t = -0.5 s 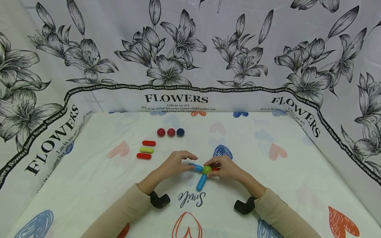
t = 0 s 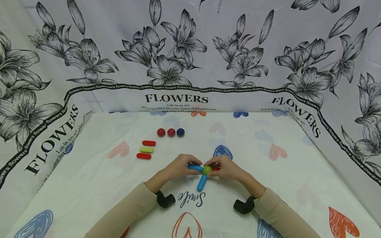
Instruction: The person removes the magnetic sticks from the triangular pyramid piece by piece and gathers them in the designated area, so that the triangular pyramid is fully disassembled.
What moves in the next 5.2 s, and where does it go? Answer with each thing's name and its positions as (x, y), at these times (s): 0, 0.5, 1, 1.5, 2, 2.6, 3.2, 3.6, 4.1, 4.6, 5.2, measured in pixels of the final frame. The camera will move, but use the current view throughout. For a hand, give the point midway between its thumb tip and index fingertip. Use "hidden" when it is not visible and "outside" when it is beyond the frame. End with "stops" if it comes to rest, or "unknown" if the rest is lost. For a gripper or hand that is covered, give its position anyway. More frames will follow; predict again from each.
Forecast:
blue magnetic stick: (195, 168) (195, 167) (191, 165) (185, 164) (177, 162) (165, 161) (153, 162) (146, 162) (141, 163) stops
left hand: (197, 170) (196, 170) (193, 169) (186, 166) (177, 165) (165, 164) (153, 165) (145, 164) (141, 165) (141, 166) (149, 163)

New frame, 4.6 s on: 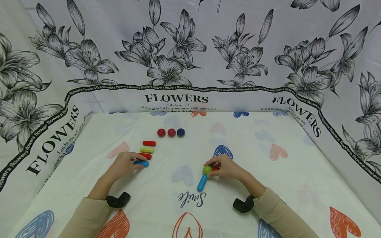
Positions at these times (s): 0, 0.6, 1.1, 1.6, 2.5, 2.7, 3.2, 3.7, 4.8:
blue magnetic stick: (202, 182) (201, 182) (199, 181) (197, 180) (198, 177) (198, 177) (198, 177) (194, 180) (173, 172)
red magnetic stick: (216, 169) (215, 168) (217, 173) (218, 177) stops
left hand: (141, 166) (149, 163) (168, 170) (183, 176) (194, 179) (195, 180) (195, 180) (191, 182) (170, 175)

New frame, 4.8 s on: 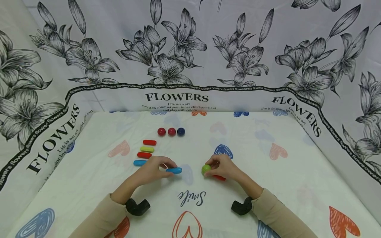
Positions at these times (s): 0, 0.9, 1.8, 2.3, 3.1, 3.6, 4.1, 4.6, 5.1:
blue magnetic stick: (174, 171) (154, 166) (142, 169) (138, 170) stops
red magnetic stick: (218, 177) (219, 177) (218, 177) (218, 178) (218, 178) (216, 178) (213, 180) (211, 180) (207, 179)
left hand: (171, 174) (150, 170) (139, 171) (134, 173) (133, 173) (141, 172) (155, 174) (176, 183) (193, 184)
right hand: (202, 172) (202, 172) (202, 172) (202, 172) (201, 172) (199, 169) (198, 170) (197, 168) (195, 167)

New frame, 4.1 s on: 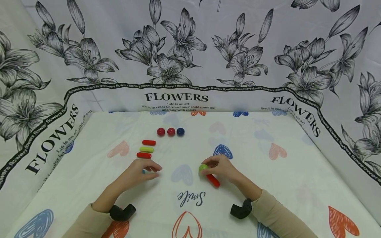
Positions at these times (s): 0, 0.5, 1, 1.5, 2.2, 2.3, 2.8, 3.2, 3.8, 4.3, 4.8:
red magnetic stick: (213, 180) (211, 180) (207, 180) (201, 181) (198, 183) (198, 183) (198, 183) (198, 183) (198, 184) stops
green magnetic ball: (203, 169) (202, 168) (201, 166) (197, 166) (195, 167) (195, 167) (195, 168) (195, 168) (195, 163) (196, 150) (195, 140)
left hand: (155, 174) (176, 183) (193, 185) stops
right hand: (198, 170) (197, 168) (195, 167) (192, 167) (190, 168) (190, 168) (191, 168) (190, 168) (191, 162) (191, 149) (190, 139)

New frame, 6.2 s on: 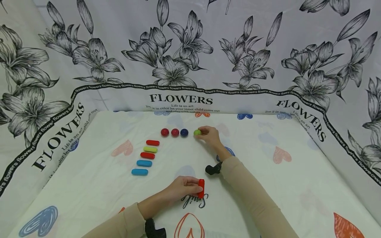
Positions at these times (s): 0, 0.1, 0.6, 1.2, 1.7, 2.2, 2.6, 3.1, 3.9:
red magnetic stick: (201, 188) (201, 188) (201, 189) (197, 184) (187, 177) (178, 173) (165, 173) (151, 177) (138, 181)
left hand: (199, 186) (198, 186) (199, 187) (195, 183) (184, 177) (175, 177) (163, 178) (148, 180) (134, 186)
right hand: (193, 133) (193, 133) (193, 133) (196, 133) (201, 135) (202, 138) (202, 142) (203, 146) (207, 147)

